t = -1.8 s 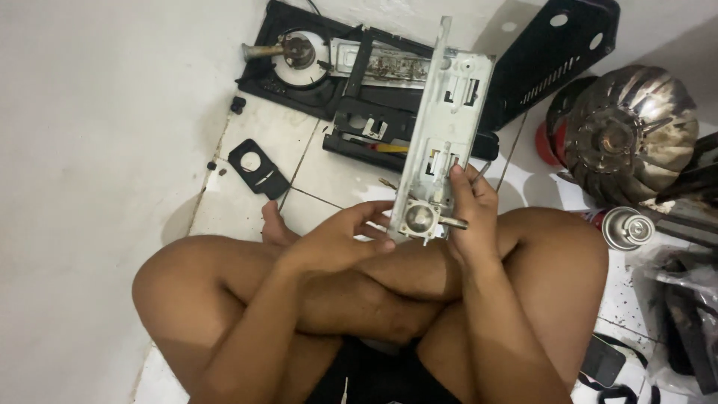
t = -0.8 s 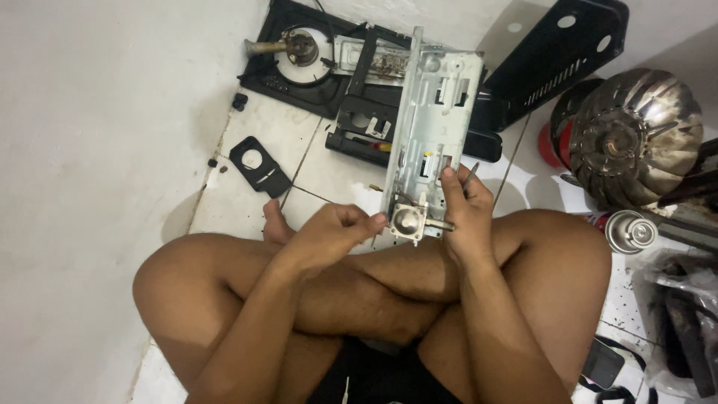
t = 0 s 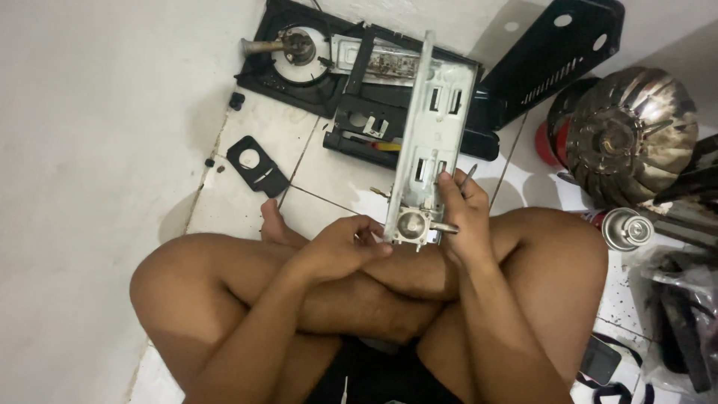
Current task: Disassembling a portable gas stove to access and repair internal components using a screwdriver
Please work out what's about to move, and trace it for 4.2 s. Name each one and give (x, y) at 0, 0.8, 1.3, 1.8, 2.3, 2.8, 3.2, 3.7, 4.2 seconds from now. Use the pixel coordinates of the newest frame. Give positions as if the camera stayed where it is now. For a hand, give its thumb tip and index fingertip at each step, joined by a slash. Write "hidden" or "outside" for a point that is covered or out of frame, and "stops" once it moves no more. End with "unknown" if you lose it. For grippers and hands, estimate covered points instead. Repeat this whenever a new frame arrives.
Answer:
gray metal bracket with gas valve: (433, 155) (408, 243) (388, 213) (377, 202) (371, 199) (364, 206) (364, 206) (363, 211) (366, 201)
black-handled screwdriver: (468, 180) (442, 212) (431, 265) (414, 250) (457, 224) (440, 229) (435, 228) (431, 222) (427, 224)
left hand: (386, 251)/(380, 242) (405, 339)/(398, 331) (375, 219)/(353, 243) (356, 203)/(338, 225) (357, 217)/(334, 221) (345, 236)/(341, 216) (349, 230)/(329, 158) (330, 196)/(324, 163) (365, 234)/(341, 158)
right hand: (441, 172)/(433, 175) (435, 231)/(418, 227) (415, 209)/(413, 244) (414, 194)/(404, 246) (430, 213)/(421, 199) (405, 229)/(407, 205) (401, 225)/(402, 211) (402, 218)/(400, 212) (400, 216)/(402, 213)

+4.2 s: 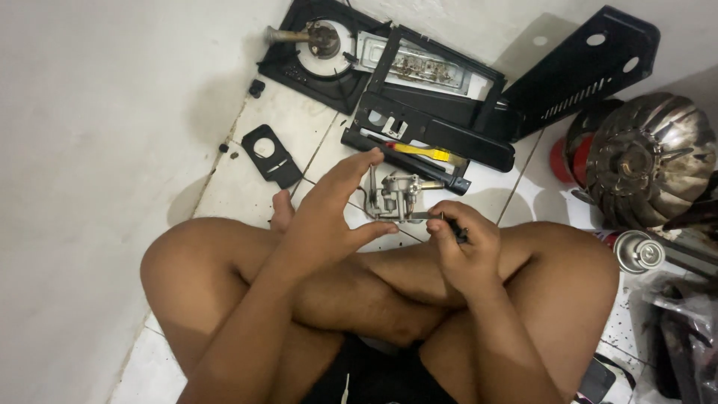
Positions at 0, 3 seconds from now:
gray metal bracket with gas valve: (398, 199) (366, 190)
left hand: (395, 231)/(381, 155) (330, 156)/(335, 149)

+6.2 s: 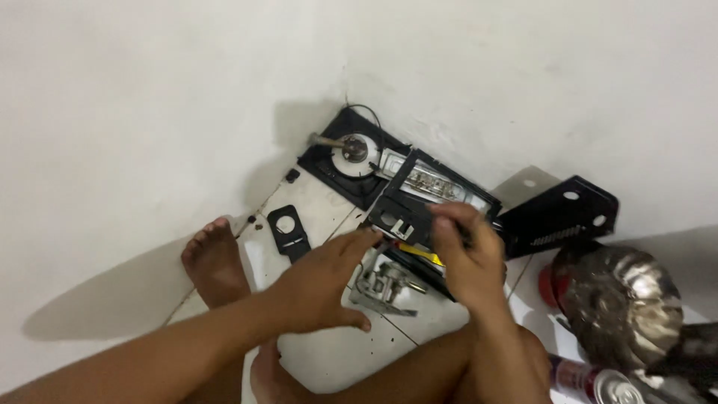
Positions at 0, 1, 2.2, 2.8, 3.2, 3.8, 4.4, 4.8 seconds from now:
gray metal bracket with gas valve: (384, 286) (361, 240) (379, 252) (377, 246) (375, 241) (385, 248) (384, 246) (394, 251)
black-handled screwdriver: (466, 232) (416, 241) (427, 241) (432, 241) (431, 245) (443, 233) stops
left hand: (372, 331)/(378, 231) (373, 263)/(357, 205) (349, 218)/(348, 194) (364, 265)/(367, 211) (354, 262)/(365, 234) (362, 254)/(361, 214) (370, 263)/(363, 215) (375, 278)/(377, 223)
right hand: (446, 226)/(437, 210) (393, 244)/(391, 234) (399, 246)/(400, 239) (402, 242)/(404, 234) (400, 247)/(404, 239) (422, 236)/(416, 236) stops

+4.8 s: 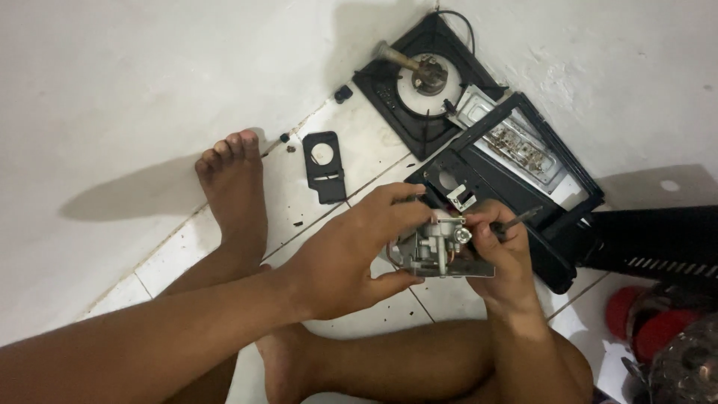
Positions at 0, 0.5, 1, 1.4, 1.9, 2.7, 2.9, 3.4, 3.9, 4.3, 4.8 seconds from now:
gray metal bracket with gas valve: (440, 247) (438, 228) (427, 227) (429, 232) (534, 242) (608, 190) (605, 186) (592, 198) (607, 191) (653, 193) (590, 223)
black-handled screwdriver: (509, 224) (506, 221) (498, 221) (498, 225) (652, 260) (664, 217) (668, 212) (671, 218) outside outside outside
left hand: (412, 283)/(429, 215) (405, 266)/(419, 230) (396, 230)/(403, 191) (420, 274)/(414, 186) (515, 283)/(560, 174) (603, 206)/(626, 181) (604, 207)/(649, 150) (621, 160)/(605, 111) (519, 187)/(518, 152) (460, 242)/(473, 208) (431, 201)/(444, 181)
right hand: (482, 229)/(472, 226) (478, 223)/(469, 218) (467, 223)/(460, 217) (470, 226)/(462, 219) (599, 248)/(602, 234) (652, 198)/(645, 202) (653, 192)/(645, 198) (655, 196)/(639, 195) outside/(706, 207) outside (704, 240)/(692, 237)

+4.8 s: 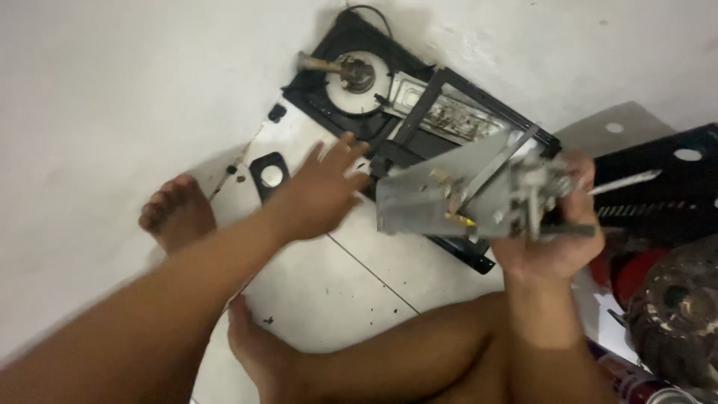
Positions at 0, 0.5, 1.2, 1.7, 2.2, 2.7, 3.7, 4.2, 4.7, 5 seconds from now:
gray metal bracket with gas valve: (477, 196) (329, 262) (307, 251) (310, 247) (310, 258) (322, 267) (324, 267) (317, 274) (321, 269) (325, 264)
black-handled screwdriver: (602, 187) (406, 244) (383, 233) (388, 229) (389, 235) (407, 249) (410, 249) (399, 255) (410, 250) (409, 249)
left hand: (356, 204)/(364, 182) (294, 269)/(300, 207) (286, 288)/(264, 210) (280, 283)/(270, 257) (261, 250)/(258, 212) (276, 318)/(281, 248) (272, 342)/(283, 254) (262, 272)/(274, 233) (275, 335)/(280, 254) (282, 325)/(287, 284)
right hand: (571, 190)/(564, 189) (374, 245)/(371, 218) (349, 222)/(344, 214) (356, 222)/(349, 216) (354, 229)/(349, 220) (382, 241)/(372, 229) (384, 240)/(373, 230) (372, 248)/(361, 236) (382, 241)/(371, 230) (381, 240)/(370, 228)

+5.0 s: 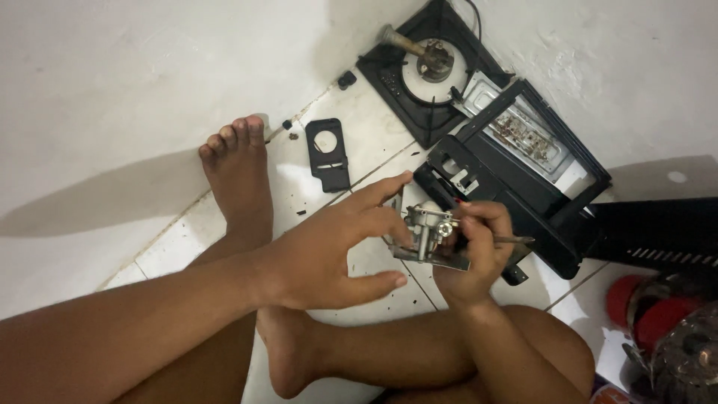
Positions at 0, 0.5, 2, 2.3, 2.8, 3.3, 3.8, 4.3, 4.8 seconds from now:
gray metal bracket with gas valve: (424, 235) (423, 235) (423, 237) (416, 237) (392, 207) stops
black-handled screwdriver: (501, 239) (501, 236) (503, 239) (496, 240) (465, 199) (477, 180) (466, 183) (463, 179) (457, 197)
left hand: (392, 283)/(402, 245) (400, 286)/(404, 193) (397, 268)/(395, 235) (383, 231)/(394, 195) (383, 245)/(387, 152) (378, 240)/(377, 151) (383, 239)/(379, 154) stops
right hand: (471, 224)/(463, 211) (470, 225)/(463, 212) (471, 226)/(469, 215) (463, 230)/(456, 217) (455, 216)/(458, 166) (453, 204)/(468, 154) (425, 200)/(426, 181) (429, 198)/(431, 177) (436, 194)/(445, 164)

